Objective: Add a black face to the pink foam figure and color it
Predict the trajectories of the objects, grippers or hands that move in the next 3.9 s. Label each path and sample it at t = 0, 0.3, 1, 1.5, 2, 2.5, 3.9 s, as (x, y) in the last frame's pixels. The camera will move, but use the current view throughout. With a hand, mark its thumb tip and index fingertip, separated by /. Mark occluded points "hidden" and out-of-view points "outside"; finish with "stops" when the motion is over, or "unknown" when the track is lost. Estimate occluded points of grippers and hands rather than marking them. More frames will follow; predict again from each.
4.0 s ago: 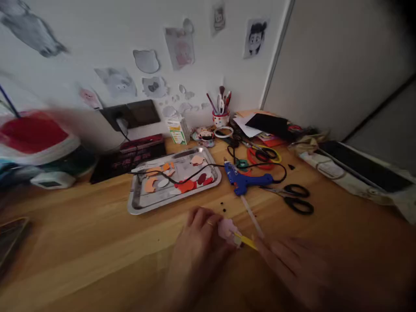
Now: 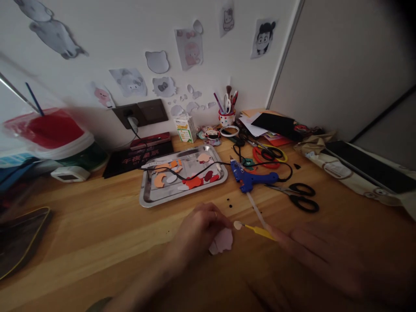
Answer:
yellow tweezers: (263, 232) (256, 236) (240, 242) (239, 242) (238, 243) (238, 243) (249, 242)
small cream foam oval: (238, 225) (233, 233) (219, 243) (219, 243) (219, 243) (218, 242) (221, 251)
left hand: (222, 222)/(230, 224) (214, 243)/(217, 226) (211, 247)/(223, 236) (210, 246)/(224, 235) (210, 245)/(223, 235) (211, 246)/(222, 234) (227, 259)/(212, 248)
right hand: (298, 252)/(268, 232) (288, 248)/(262, 234) (263, 245)/(243, 238) (265, 249)/(244, 238) (264, 250)/(242, 239) (265, 251)/(242, 240) (265, 255)/(245, 240)

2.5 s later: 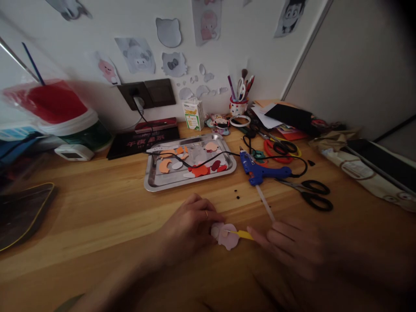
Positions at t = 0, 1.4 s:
yellow tweezers: (246, 235) (256, 235)
left hand: (217, 235)/(229, 225) (232, 249)/(217, 237)

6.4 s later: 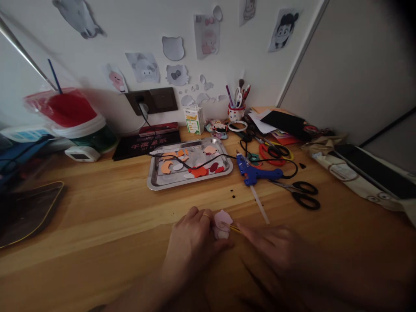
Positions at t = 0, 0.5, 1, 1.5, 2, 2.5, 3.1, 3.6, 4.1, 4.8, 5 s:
pink foam figure: (222, 224) (224, 227) (225, 227) (231, 220) stops
yellow tweezers: hidden (284, 202) (323, 196) (337, 196) (284, 242) (273, 224) (278, 202) (257, 188) (268, 188) (258, 190) (258, 190)
small cream foam oval: (222, 234) (236, 227) stops
left hand: (229, 241)/(213, 230) (210, 223)/(204, 231) (212, 242)/(231, 231) (214, 219)/(229, 211) (248, 239)/(251, 242) (205, 208)/(206, 216) (193, 212)/(200, 210) (225, 193)/(229, 194) (228, 184)/(229, 189) (222, 187)/(224, 189) (222, 188)/(224, 189)

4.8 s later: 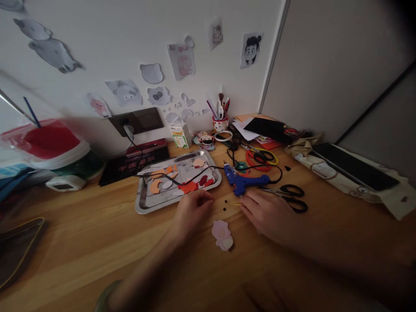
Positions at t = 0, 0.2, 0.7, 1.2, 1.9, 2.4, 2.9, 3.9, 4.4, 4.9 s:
yellow tweezers: (239, 205) (239, 205) (238, 199) (231, 194) (234, 198) (237, 205) (251, 230) (259, 238) stops
black-handled scissors: (289, 196) (289, 196) (289, 196) (289, 196) (289, 196) (289, 196) (289, 196) hidden (288, 212) (302, 208)
tiny black foam dot: (226, 201) (226, 201) (226, 201) (226, 201) (219, 197) (222, 203) (211, 193) (208, 193) (195, 188) (203, 197)
left hand: (211, 201)/(213, 202) (211, 202)/(213, 203) (210, 201)/(214, 200) (208, 200)/(212, 199) (212, 197)/(216, 194) (221, 203)/(223, 205) (211, 192)/(212, 195) (207, 191)/(204, 198) (192, 188)/(189, 197) (204, 195)/(199, 203)
right hand: (248, 207)/(243, 208) (247, 206)/(242, 207) (248, 202)/(244, 203) (245, 196)/(239, 198) (238, 196)/(236, 202) (238, 201)/(238, 209) (266, 234)/(250, 227) unknown

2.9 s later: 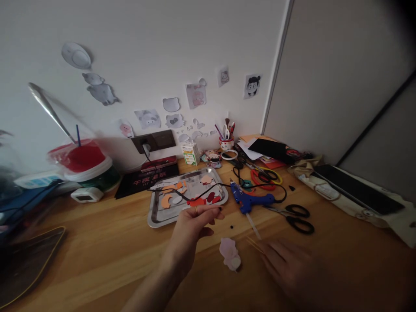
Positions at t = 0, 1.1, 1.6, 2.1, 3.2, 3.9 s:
yellow tweezers: (258, 248) (265, 257) stops
black-handled scissors: (292, 216) hidden (291, 230) (299, 224) (240, 202) (243, 192)
tiny black foam dot: (220, 209) (218, 209) (209, 203) (217, 211) (221, 217) (213, 210)
left hand: (221, 208)/(222, 211) (219, 207)/(216, 213) (207, 204)/(204, 211) (218, 210)/(212, 217) (216, 214)/(217, 222) (211, 212)/(210, 217)

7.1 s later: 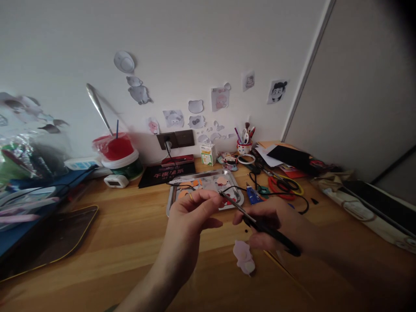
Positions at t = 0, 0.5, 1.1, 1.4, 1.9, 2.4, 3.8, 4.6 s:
black-handled scissors: (257, 224) (256, 224) (255, 221) (251, 219) (252, 217) stops
right hand: (243, 244)/(235, 229) (243, 242)/(236, 229) (241, 239)/(236, 226) (241, 228)/(235, 203) (245, 218)/(241, 201) stops

